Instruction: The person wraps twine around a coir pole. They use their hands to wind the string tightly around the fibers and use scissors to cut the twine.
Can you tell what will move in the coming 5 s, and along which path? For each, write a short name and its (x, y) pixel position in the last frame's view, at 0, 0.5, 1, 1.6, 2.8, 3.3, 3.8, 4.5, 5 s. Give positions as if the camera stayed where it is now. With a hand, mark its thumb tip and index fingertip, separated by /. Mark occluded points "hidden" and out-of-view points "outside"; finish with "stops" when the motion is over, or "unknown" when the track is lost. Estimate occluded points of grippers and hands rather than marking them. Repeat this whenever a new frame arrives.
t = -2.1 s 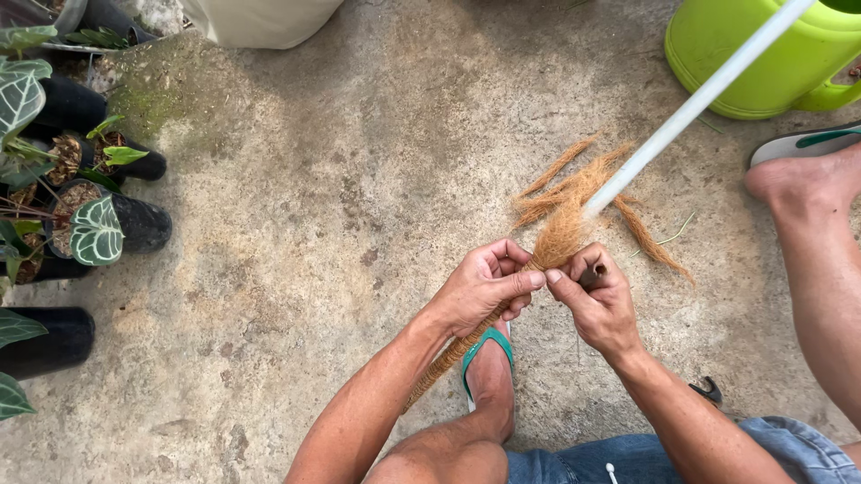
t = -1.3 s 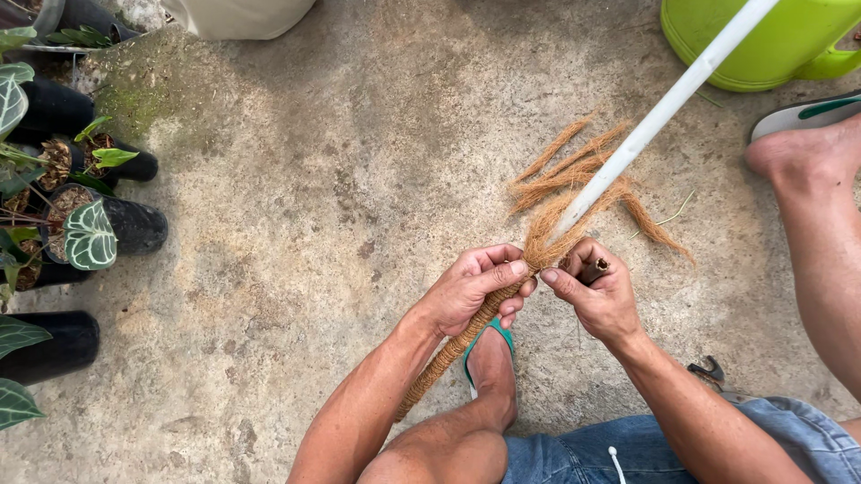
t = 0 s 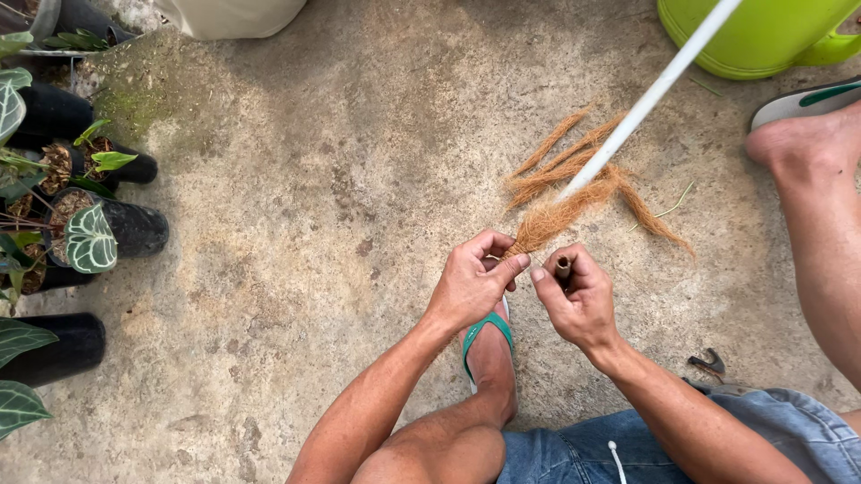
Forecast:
coir-wrapped pole: (522, 245) (525, 251) (510, 251) (533, 269) (524, 210) (541, 224) (517, 224) (545, 240) (555, 250)
dark tube twine spool: (562, 270) (567, 284) (567, 306) (592, 276) (529, 262) (555, 289) (589, 244) (635, 303) (623, 241)
left hand: (526, 258)/(520, 253) (522, 260)/(518, 258) (506, 251)/(505, 257) (518, 269)/(526, 276) (483, 266)/(484, 243) (519, 219)/(539, 246) (499, 217)/(503, 230) (525, 254)/(528, 226) (538, 264)/(529, 250)
right hand: (537, 270)/(552, 276) (536, 281)/(553, 286) (537, 278)/(560, 293) (543, 280)/(552, 272) (546, 229)/(545, 203) (561, 252)/(543, 225) (546, 252)/(574, 258) (580, 266)/(614, 298) (579, 263)/(559, 211)

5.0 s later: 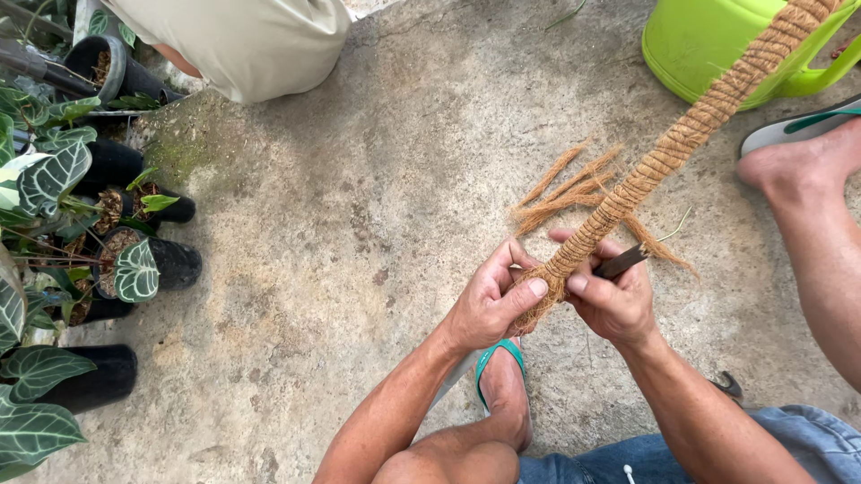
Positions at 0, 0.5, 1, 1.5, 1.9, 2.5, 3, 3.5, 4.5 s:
coir-wrapped pole: (556, 272) (563, 283) (571, 253) (566, 252) (559, 252) (563, 252) (570, 256) (576, 262) (580, 262)
left hand: (539, 282)/(531, 271) (548, 296)/(543, 279) (550, 253)/(556, 236) (543, 285)/(542, 254) (555, 275)/(539, 255) (550, 277)/(542, 270) (549, 240)/(560, 227) (559, 271)/(568, 262) (550, 239)/(567, 219)
right hand: (579, 283)/(560, 236) (571, 301)/(557, 269) (573, 268)/(567, 245) (570, 264)/(566, 242) (564, 260)/(560, 241) (577, 252)/(572, 233) (574, 264)/(570, 246) (582, 271)/(578, 251) (584, 275)/(579, 257)

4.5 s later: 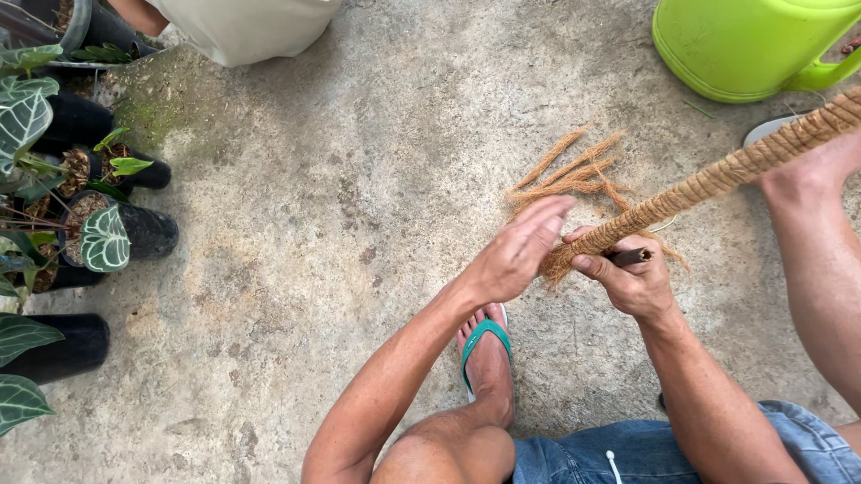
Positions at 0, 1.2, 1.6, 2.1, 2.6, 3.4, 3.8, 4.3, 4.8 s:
coir-wrapped pole: (579, 249) (585, 250) (591, 244) (597, 240) (597, 238) (585, 240) (584, 240) (585, 252) (582, 252)
dark tube twine spool: (627, 257) (638, 253) (642, 249) (652, 244) (652, 244) (637, 250) (636, 248) (627, 262) (637, 257)
left hand: (551, 225)/(568, 204) (560, 245)/(580, 263) (521, 249)/(547, 245) (518, 258)/(518, 255) (526, 285)/(525, 249) (576, 293)/(552, 231) (572, 267)/(564, 254) (568, 235)/(577, 226) (561, 254)/(560, 269)
right hand: (582, 262)/(577, 244) (588, 263)/(583, 242) (594, 255)/(586, 235) (604, 247)/(595, 226) (603, 246)/(594, 226) (589, 250)/(581, 228) (589, 246)/(581, 228) (579, 269)/(574, 247) (588, 266)/(581, 229)

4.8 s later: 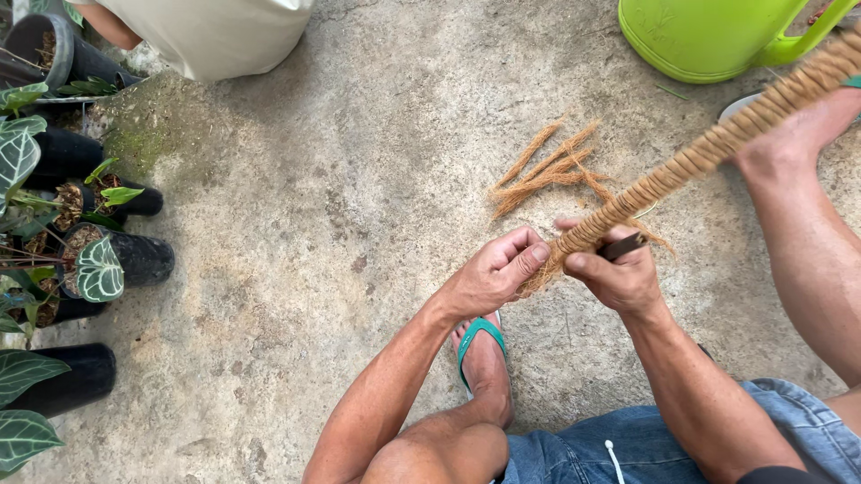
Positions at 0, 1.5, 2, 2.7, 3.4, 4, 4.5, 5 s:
coir-wrapped pole: (565, 246) (548, 236) (540, 236) (535, 235) (563, 255) (580, 286) (561, 259) (521, 224)
dark tube twine spool: (620, 247) (630, 247) (629, 268) (570, 296) (629, 251) (627, 219) (623, 257) (566, 324)
left hand: (544, 250)/(545, 265) (542, 255)/(534, 238) (537, 255)/(525, 234) (538, 249)/(525, 231) (556, 275)/(541, 258) (564, 298)/(568, 287) (557, 273)/(544, 267) (510, 229)/(505, 234)
right hand: (573, 260)/(563, 224) (589, 253)/(614, 249) (576, 250)/(613, 276) (566, 285)/(571, 283) (588, 258)/(606, 265) (578, 240)/(611, 244) (580, 257)/(594, 272) (543, 301)/(573, 313)

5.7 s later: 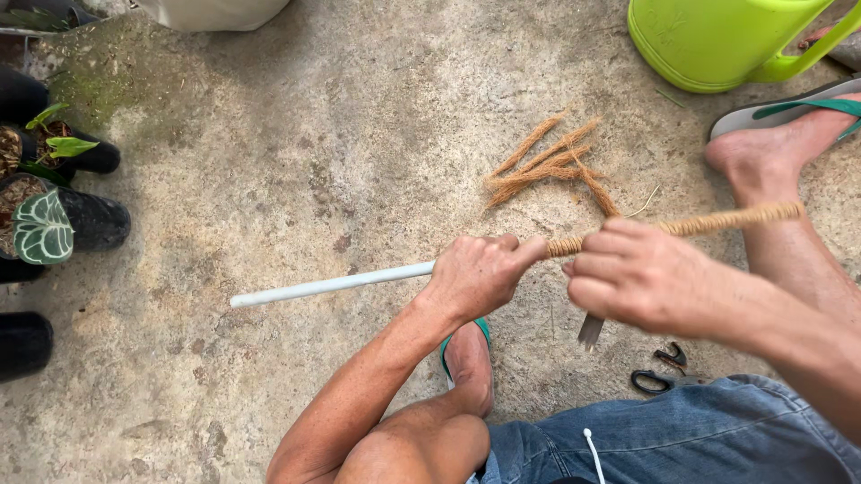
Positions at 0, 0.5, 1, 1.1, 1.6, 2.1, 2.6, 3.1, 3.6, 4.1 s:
coir-wrapped pole: (552, 247) (550, 299) (534, 319) (531, 321) (525, 326) (497, 245) (491, 202) (534, 213) (556, 268) (576, 205)
dark tube twine spool: (592, 325) (588, 231) (573, 254) (574, 262) (567, 270) (538, 269) (532, 272) (552, 261) (608, 214) (625, 159)
left hand: (513, 257)/(529, 251) (525, 300)/(531, 300) (500, 318)/(522, 308) (502, 319)/(534, 294) (497, 325)/(510, 312) (489, 260)/(489, 246) (499, 216)/(490, 201) (528, 229)/(516, 221) (543, 289)/(549, 265) (553, 239)/(568, 219)
right hand: (585, 303)/(589, 289) (555, 250)/(602, 236) (539, 286)/(589, 271) (539, 290)/(588, 280) (532, 294)/(577, 292) (519, 244)/(540, 259) (516, 263)/(530, 268) (562, 244)/(567, 234) (567, 252)/(613, 236) (588, 179)/(600, 192)

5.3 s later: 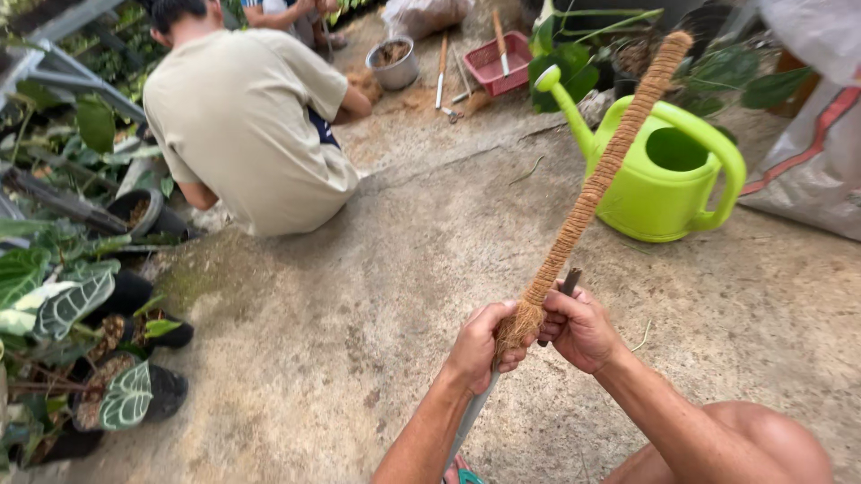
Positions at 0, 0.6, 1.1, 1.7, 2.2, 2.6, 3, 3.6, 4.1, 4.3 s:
coir-wrapped pole: (531, 304) (525, 298) (519, 293) (504, 280) (505, 281) (507, 282) (507, 289) (514, 297) (524, 318) (526, 325)
dark tube twine spool: (564, 296) (565, 296) (552, 311) (543, 296) (558, 297) (565, 297) (562, 306) (534, 333) stops
left hand: (509, 300)/(529, 320) (512, 300)/(529, 306) (507, 299)/(525, 301) (490, 291)/(506, 278) (491, 293)/(506, 281) (495, 292)/(510, 284) (500, 294)/(497, 291) (515, 304)/(502, 308) (519, 327)/(507, 324) (519, 331)/(511, 327)
right hand: (544, 296)/(550, 301) (555, 301)/(556, 308) (561, 288)/(548, 310) (556, 280)/(540, 281) (536, 297)/(546, 292) (530, 300)/(524, 300) (529, 310)/(524, 303) (532, 316)/(533, 312) (541, 326)/(543, 323) (540, 331)/(539, 321)

